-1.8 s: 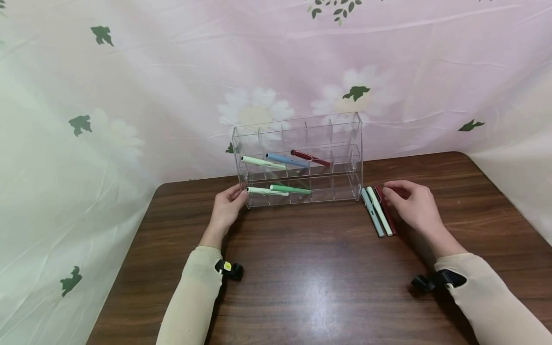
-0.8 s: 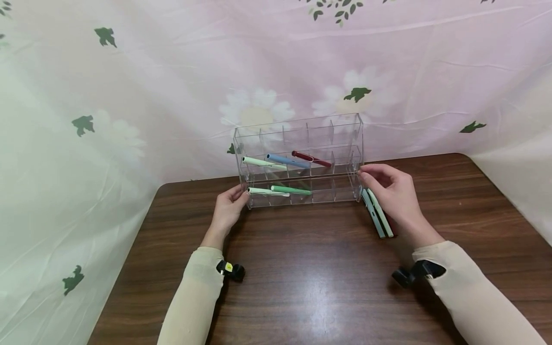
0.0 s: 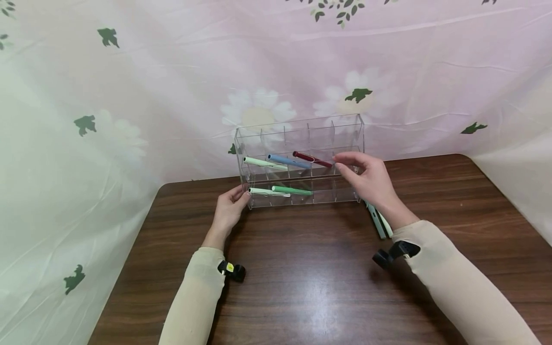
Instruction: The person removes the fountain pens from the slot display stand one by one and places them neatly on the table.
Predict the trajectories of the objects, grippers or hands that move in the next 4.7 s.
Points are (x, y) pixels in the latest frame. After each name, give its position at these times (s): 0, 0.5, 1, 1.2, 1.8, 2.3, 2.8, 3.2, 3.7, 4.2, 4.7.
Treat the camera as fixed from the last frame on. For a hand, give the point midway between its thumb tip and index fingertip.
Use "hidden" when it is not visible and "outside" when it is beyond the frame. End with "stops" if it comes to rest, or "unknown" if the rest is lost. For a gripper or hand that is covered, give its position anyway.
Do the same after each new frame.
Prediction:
dark red fountain pen: (312, 159) (312, 159) (312, 159) (312, 159) (312, 158) (317, 149) (325, 137) (339, 143) (356, 158) (369, 172) (381, 185)
right hand: (340, 161) (326, 156) (314, 155) (313, 156) (315, 155) (320, 143) (329, 132) (342, 138) (359, 154) (372, 165) (385, 178)

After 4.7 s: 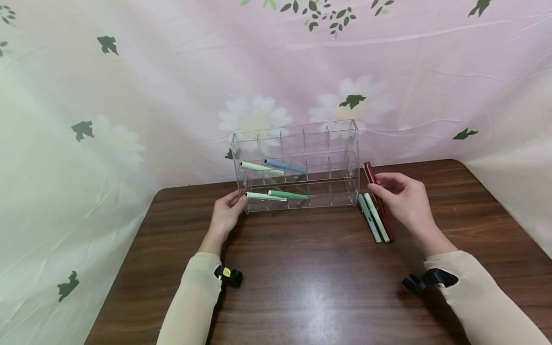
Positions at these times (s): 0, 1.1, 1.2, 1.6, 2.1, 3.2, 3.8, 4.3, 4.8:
dark red fountain pen: (375, 189) (392, 213) stops
right hand: (379, 182) (397, 203) (397, 204) (395, 204) (398, 202) (385, 187) (363, 184) (345, 181) (323, 183)

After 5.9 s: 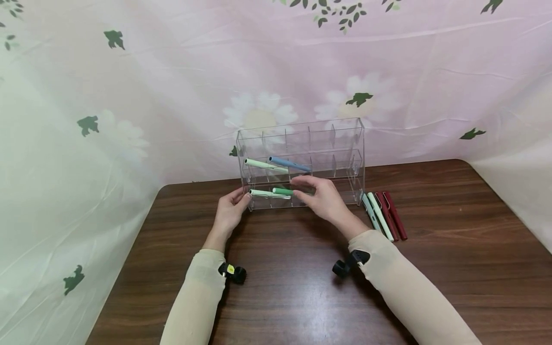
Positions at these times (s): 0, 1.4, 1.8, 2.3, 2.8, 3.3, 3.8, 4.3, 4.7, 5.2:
green fountain pen: (292, 193) (292, 192) (294, 186) (299, 179) (310, 175) (325, 175) (339, 180) (351, 185) (359, 189) (369, 195)
right hand: (296, 188) (290, 190) (293, 183) (300, 176) (312, 173) (328, 174) (341, 175) (353, 179) (363, 183) (373, 188)

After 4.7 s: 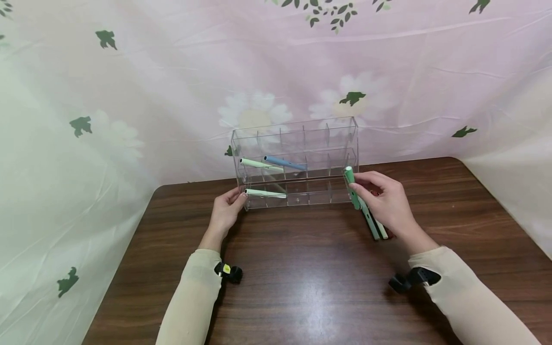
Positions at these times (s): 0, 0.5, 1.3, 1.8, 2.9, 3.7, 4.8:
green fountain pen: (353, 188) (362, 193) (381, 202) (395, 206) (396, 211) (392, 209) (392, 209)
right hand: (357, 182) (367, 186) (387, 187) (401, 190) (399, 199) (401, 190) (371, 178)

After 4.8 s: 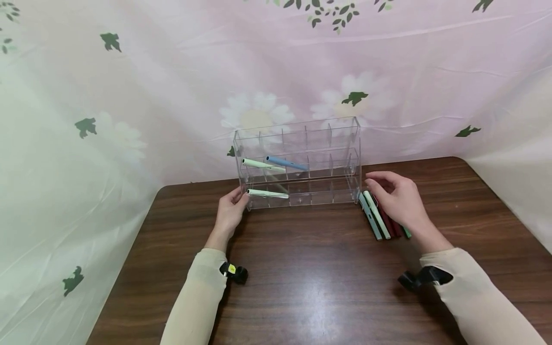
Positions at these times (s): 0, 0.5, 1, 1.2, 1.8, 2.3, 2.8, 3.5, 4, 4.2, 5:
blue fountain pen: (286, 163) (286, 163) (286, 163) (286, 163) (286, 163) (286, 163) (286, 162) (285, 163) (285, 162) (285, 160) (292, 151)
right hand: (374, 178) (355, 171) (338, 166) (330, 164) (310, 161) (294, 159) (285, 159) (285, 160) (283, 159) (284, 157) (291, 147)

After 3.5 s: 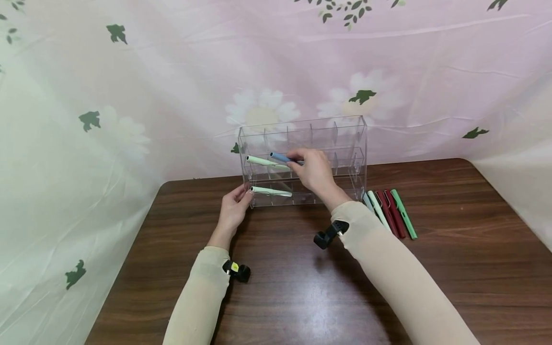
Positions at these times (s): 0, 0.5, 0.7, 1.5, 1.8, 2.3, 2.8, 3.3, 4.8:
blue fountain pen: (290, 161) (290, 160) (290, 158) (297, 149) (301, 145) (312, 146) (322, 155) (331, 163) (382, 189)
right hand: (290, 158) (288, 157) (289, 155) (297, 145) (302, 142) (315, 146) (325, 151) (333, 156) (387, 179)

